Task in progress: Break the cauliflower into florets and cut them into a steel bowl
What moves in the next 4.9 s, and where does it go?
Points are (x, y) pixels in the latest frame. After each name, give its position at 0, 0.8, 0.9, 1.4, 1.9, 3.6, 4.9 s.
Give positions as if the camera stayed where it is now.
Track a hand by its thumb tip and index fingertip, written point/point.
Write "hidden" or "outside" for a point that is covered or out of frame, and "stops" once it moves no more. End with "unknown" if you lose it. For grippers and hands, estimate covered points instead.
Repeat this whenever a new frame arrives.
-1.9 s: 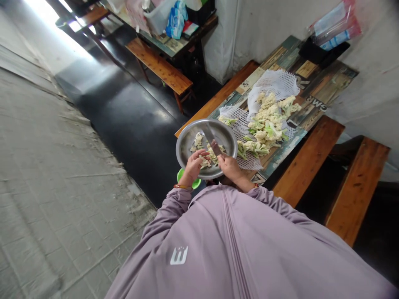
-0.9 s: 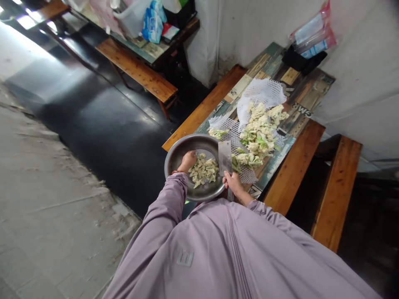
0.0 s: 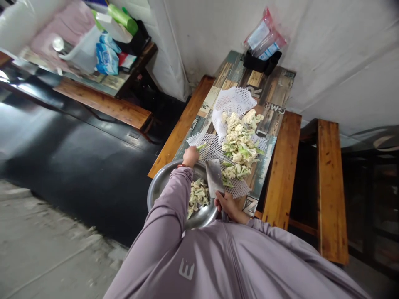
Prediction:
steel cleaver: (214, 180) (213, 165) (211, 167) (217, 188) (218, 193) outside (156, 258)
large green-stemmed cauliflower branch: (197, 149) (208, 201) (207, 203) (211, 220) (204, 222) hidden (156, 280)
left hand: (200, 152)/(199, 152) (204, 209)/(205, 205) (203, 211)/(205, 207) (184, 216)/(182, 211) (221, 250)/(210, 224) unknown
right hand: (215, 191)/(216, 203) (209, 200)/(211, 189) (208, 202)/(209, 191) (211, 215)/(211, 210) (209, 227)/(209, 214) (180, 296)/(177, 289) (160, 285)/(166, 281)

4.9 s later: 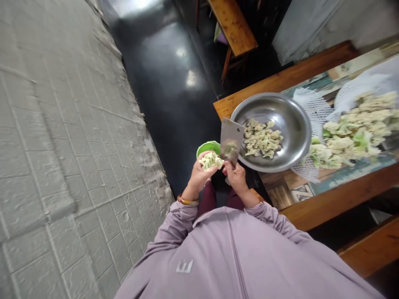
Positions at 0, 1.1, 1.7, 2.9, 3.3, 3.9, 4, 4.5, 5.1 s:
steel cleaver: (231, 144) outside hidden (381, 104) (372, 107) (364, 112) (359, 113) (341, 117) (328, 114)
large green-stemmed cauliflower branch: (211, 161) (338, 146) (323, 122) (325, 114) (346, 118) (341, 123) (339, 124) (336, 127) (330, 126)
left hand: (219, 168)/(213, 153) (345, 139)/(334, 131) (326, 112)/(322, 106) (334, 113)/(325, 105) (364, 122)/(346, 106) (354, 134)/(339, 110) (351, 134)/(337, 111) (348, 136)/(335, 120) (339, 138)/(328, 126)
right hand: (226, 163)/(223, 166) (352, 155)/(346, 144) unknown

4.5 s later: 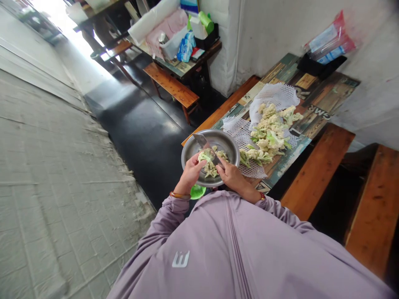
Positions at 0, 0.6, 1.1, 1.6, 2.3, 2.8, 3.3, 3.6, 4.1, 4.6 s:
steel cleaver: (208, 150) (205, 150) (208, 153) (204, 155) (207, 156) (197, 164) (198, 160) (219, 146) (222, 144) (216, 145)
large green-stemmed cauliflower branch: (205, 157) (206, 156) (206, 160) (206, 162) (206, 165) (206, 169) (208, 168) (208, 166) (204, 159) (203, 154)
left hand: (207, 161)/(208, 152) (208, 162)/(210, 155) (208, 165)/(210, 156) (207, 167)/(210, 161) (207, 169)/(210, 162) (209, 166)/(211, 158) (210, 169)/(211, 167) (208, 169)/(211, 161) (202, 160)/(203, 151) (203, 155)/(202, 146)
right hand: (217, 167)/(212, 158) (216, 166)/(210, 155) (216, 167)/(211, 159) (215, 169)/(209, 162) (215, 169)/(210, 164) (214, 174)/(209, 166) (215, 170)/(211, 163) (223, 160)/(222, 165) (220, 157)/(219, 167) (218, 163)/(217, 171)

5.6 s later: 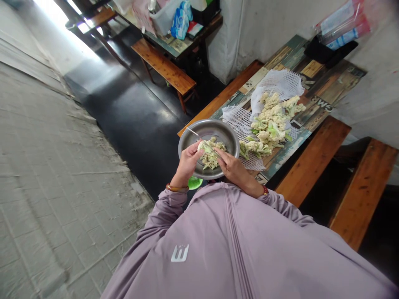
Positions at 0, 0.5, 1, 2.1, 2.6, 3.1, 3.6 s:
steel cleaver: (201, 140) (201, 141) (200, 146) (213, 143) (223, 139) (240, 135) (275, 143)
large green-stemmed cauliflower branch: (205, 148) (207, 151) (210, 153) (209, 154) (204, 157) hidden hidden
left hand: (205, 151)/(206, 142) (208, 151)/(208, 144) (210, 153)/(211, 150) (209, 154)/(211, 148) (202, 157)/(206, 149) (204, 154)/(205, 152) (219, 146)/(219, 143)
right hand: (217, 160)/(212, 149) (217, 160)/(211, 149) (217, 161)/(212, 152) (219, 157)/(219, 163) (224, 153)/(224, 160) (236, 147)/(234, 157) (265, 151)/(259, 160)

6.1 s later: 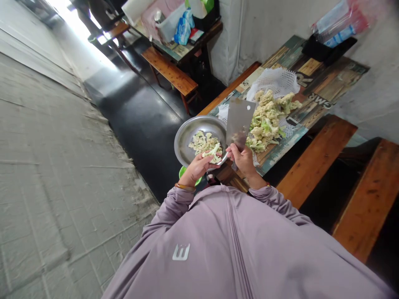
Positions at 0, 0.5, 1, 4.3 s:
steel cleaver: (239, 126) (188, 163) (164, 185) (179, 183)
small pale-stemmed cauliflower branch: (214, 154) (192, 170) (167, 182) (166, 188)
left hand: (215, 156)/(217, 154) (195, 170)/(196, 169) (169, 184)/(170, 181) (170, 189)/(170, 187)
right hand: (231, 145)/(227, 151) (205, 173)/(199, 168) (179, 187)/(176, 183) (187, 187)/(188, 186)

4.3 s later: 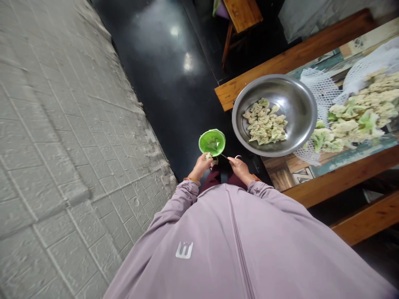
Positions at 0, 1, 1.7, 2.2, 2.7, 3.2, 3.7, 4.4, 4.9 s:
steel cleaver: (218, 153) (338, 128) (383, 114) (385, 108) outside (398, 118) (377, 110) (355, 114) (355, 112)
small pale-stemmed cauliflower branch: (209, 156) (302, 117) (362, 111) (348, 107) (355, 111) (326, 113) (347, 114) (334, 117) (333, 126)
left hand: (215, 160)/(213, 156) (309, 123)/(301, 113) (371, 115)/(352, 105) (360, 106)/(339, 103) (360, 118)/(339, 107) (339, 115)/(318, 110) (358, 116)/(343, 110) (343, 119)/(333, 113) (347, 128)/(330, 121)
right hand: (229, 161)/(227, 159) (324, 149)/(305, 160) (374, 145)/(353, 161) (374, 141)/(349, 157) (386, 142)/(349, 156) (385, 146)/(348, 160) (370, 141)/(346, 156) (350, 144)/(336, 160) (347, 141)/(334, 158)

